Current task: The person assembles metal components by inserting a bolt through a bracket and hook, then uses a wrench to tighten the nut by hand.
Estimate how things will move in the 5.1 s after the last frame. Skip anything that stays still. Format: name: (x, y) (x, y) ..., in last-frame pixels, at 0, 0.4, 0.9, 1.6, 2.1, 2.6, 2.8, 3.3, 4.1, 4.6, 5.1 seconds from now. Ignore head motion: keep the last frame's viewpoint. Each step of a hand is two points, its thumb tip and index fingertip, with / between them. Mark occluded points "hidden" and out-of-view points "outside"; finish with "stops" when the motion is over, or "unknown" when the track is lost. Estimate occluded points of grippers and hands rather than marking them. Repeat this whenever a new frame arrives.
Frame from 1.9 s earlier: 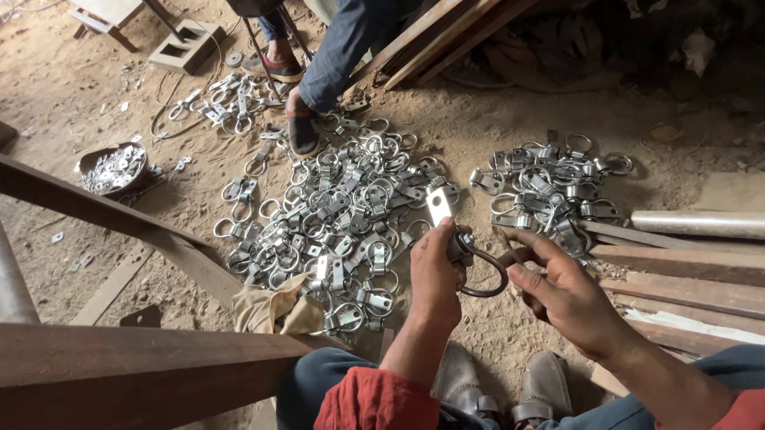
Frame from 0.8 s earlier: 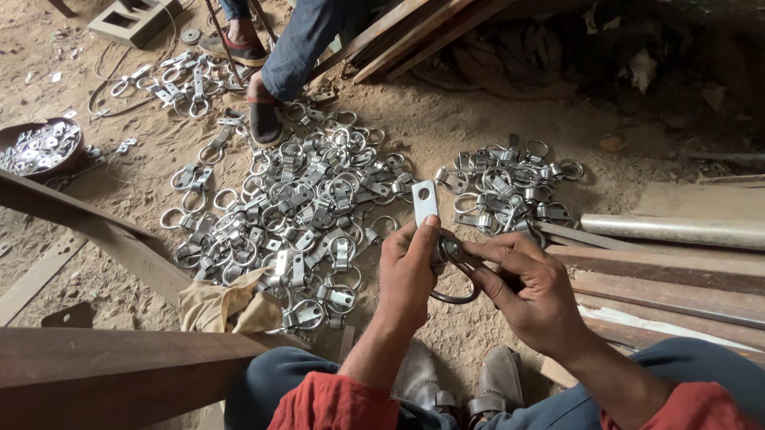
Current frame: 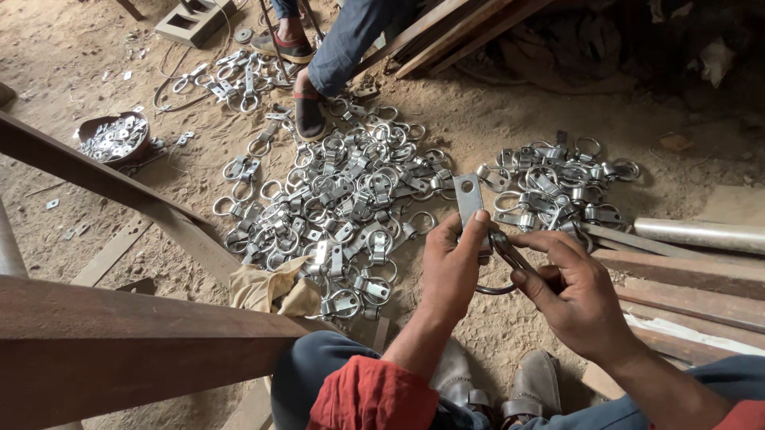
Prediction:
metal ring hook with bolted bracket: (483, 239) (485, 236) (484, 229) (484, 236) (486, 234) (488, 233) (498, 229) (509, 254) (499, 270) (496, 276) (498, 277)
small steel wrench: (516, 260) (517, 256) (515, 258) (514, 264) (514, 282) (544, 268) (557, 253) (574, 242) (540, 259) (519, 264) (515, 269)
left hand: (480, 215)/(492, 229) (484, 215)/(495, 218) (483, 214)/(493, 209) (485, 216)/(486, 225) (489, 217)/(484, 219) (476, 215)/(496, 222) (483, 222)/(499, 203) (496, 233)/(491, 203) (488, 221)/(511, 237) (484, 221)/(490, 248) (480, 224)/(488, 250)
right hand: (514, 276)/(511, 243) (522, 273)/(511, 242) (516, 272)/(508, 241) (519, 266)/(503, 249) (514, 269)/(500, 248) (524, 262)/(510, 263) (540, 253)/(526, 248) (546, 249)/(543, 242) (535, 266)/(526, 249) (517, 272)/(506, 271) (516, 276)/(500, 282)

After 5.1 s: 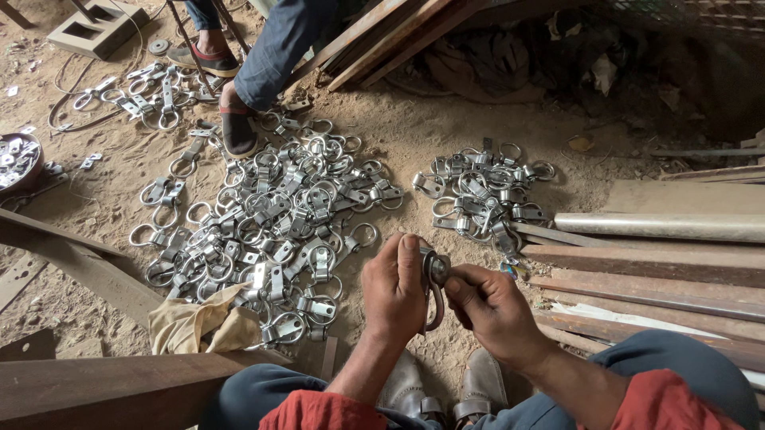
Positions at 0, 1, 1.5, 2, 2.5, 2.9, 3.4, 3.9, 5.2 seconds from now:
metal ring hook with bolted bracket: (430, 287) (447, 267) (450, 270) (446, 270) (446, 282) (446, 290) (442, 293) (444, 296) (431, 294)
small steel wrench: (447, 276) (495, 315) (498, 319) (506, 245) (481, 257) (490, 265) (469, 266) stops
left hand: (408, 236)/(420, 260) (432, 281)/(442, 212) (429, 254)/(446, 223) (462, 256)/(453, 231) (455, 267)/(460, 239) (451, 268)/(466, 246) (441, 250)/(456, 257) (439, 248)/(452, 253) (433, 244)/(449, 257)
right hand: (448, 284)/(434, 290) (475, 268)/(457, 264) (477, 269)/(458, 264) (495, 250)/(462, 259) (483, 260)/(464, 252) (476, 272)/(473, 248) (462, 276)/(472, 279) (462, 277)/(461, 280) (460, 277)/(461, 275)

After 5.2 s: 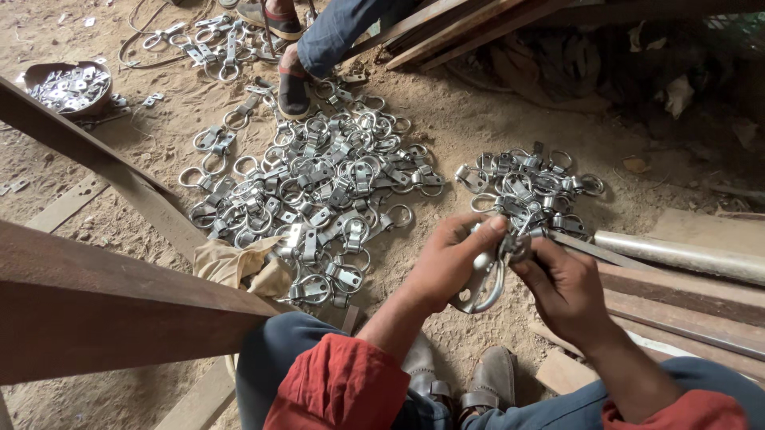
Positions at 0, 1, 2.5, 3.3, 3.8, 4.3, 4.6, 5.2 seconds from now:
metal ring hook with bolted bracket: (485, 270) (487, 273) (497, 260) (518, 237) (488, 228) (479, 235) (488, 224) (481, 227)
small steel wrench: (522, 248) (523, 258) (525, 251) (577, 243) (556, 256) (548, 255) (554, 258) (554, 252)
left hand: (499, 221)/(508, 238) (498, 221)/(508, 245) (500, 215)/(509, 218) (517, 265)/(520, 181) (483, 204)/(494, 233) (463, 201)/(487, 237) (504, 222)/(501, 207) (467, 199)/(486, 224)
right hand: (516, 261)/(514, 259) (516, 271)/(514, 263) (520, 275)/(515, 268) (552, 244)/(536, 231) (525, 261)/(509, 248) (511, 261)/(506, 248) (527, 249)/(516, 241) (525, 251)/(515, 238)

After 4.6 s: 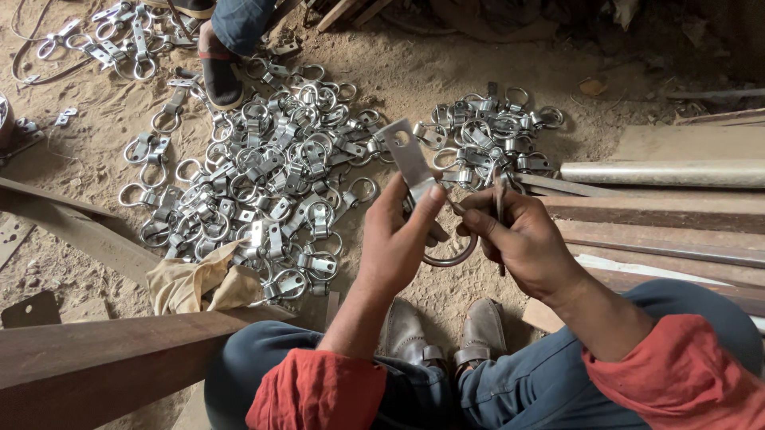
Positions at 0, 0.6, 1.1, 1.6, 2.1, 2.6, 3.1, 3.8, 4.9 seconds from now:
metal ring hook with bolted bracket: (427, 197) (422, 201) (415, 203) (393, 186) (398, 188) (400, 197) (423, 201) (448, 217) (431, 209)
small steel wrench: (500, 217) (499, 211) (497, 205) (538, 208) (515, 197) (494, 187) (483, 174) (501, 166) (466, 197)
left hand: (438, 193)/(436, 177) (400, 176)/(426, 197) (385, 178)/(427, 205) (349, 177)/(412, 205) (340, 183)/(407, 191) (366, 175)/(411, 203) (429, 194)/(429, 178) (441, 224)/(433, 157) (411, 182)/(428, 187)
right hand: (471, 214)/(460, 207) (471, 216)/(460, 204) (468, 207)/(462, 188) (562, 193)/(539, 210) (554, 244)/(528, 240) (491, 209)/(480, 225) (481, 205)/(459, 216) (483, 205)/(465, 197) (470, 225)/(455, 234)

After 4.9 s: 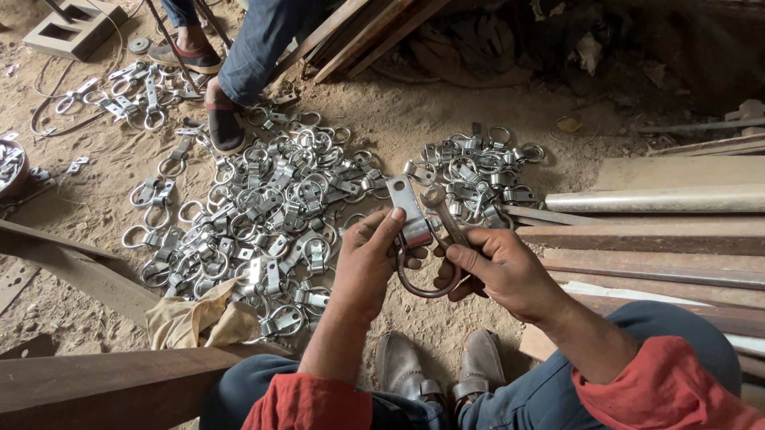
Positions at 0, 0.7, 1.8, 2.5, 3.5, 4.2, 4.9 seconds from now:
metal ring hook with bolted bracket: (417, 235) (438, 248) (432, 240) (436, 232) (430, 238) (429, 243) (423, 228)
small steel wrench: (449, 223) (459, 214) (459, 216) (465, 213) (455, 221) (462, 219) (473, 219)
left hand: (397, 211)/(414, 215) (410, 239)/(423, 216) (402, 213)/(396, 220) (428, 238)/(423, 230) (423, 227)/(427, 217) (402, 215)/(423, 225) (414, 224)/(386, 180)
right hand: (454, 250)/(442, 259) (463, 238)/(446, 247) (460, 243)/(446, 248) (460, 238)/(453, 234) (456, 244)/(449, 239) (460, 238)/(449, 240) (455, 249)/(457, 247)

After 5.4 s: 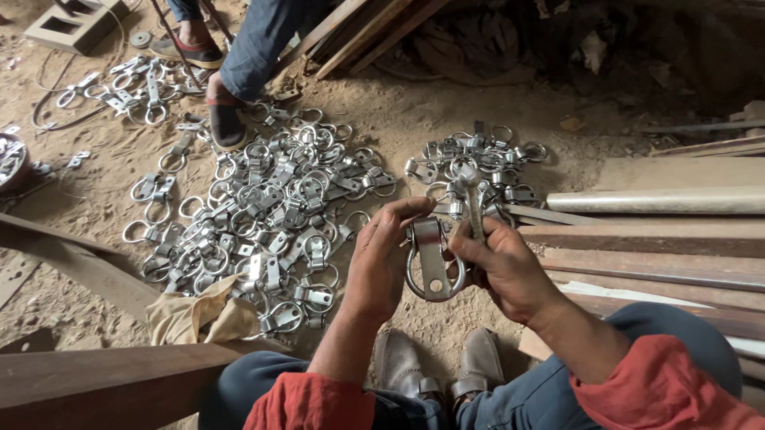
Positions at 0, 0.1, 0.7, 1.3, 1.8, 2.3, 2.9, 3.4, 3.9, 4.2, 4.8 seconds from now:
metal ring hook with bolted bracket: (432, 257) (433, 257) (411, 286) hidden hidden hidden hidden hidden hidden hidden hidden
small steel wrench: (473, 209) (470, 209) (426, 250) (465, 206) hidden hidden hidden (468, 312) (464, 304) stops
left hand: (386, 212)/(421, 202) (390, 213)/(422, 203) (376, 204)/(377, 189) (366, 203)/(368, 190) (343, 201)/(346, 190) (328, 195)/(331, 186) (364, 225)/(363, 220) (376, 278)/(383, 263) (317, 244)/(311, 229) (315, 250)/(309, 229) (314, 246)/(315, 241)
right hand: (455, 241)/(458, 237) (451, 249)/(456, 242) (415, 272)/(422, 273) (459, 217)/(447, 247) (576, 329)/(555, 374) (566, 373)/(566, 383) (609, 393)/(602, 383) (478, 332)/(470, 304) (471, 319)/(453, 291) stops

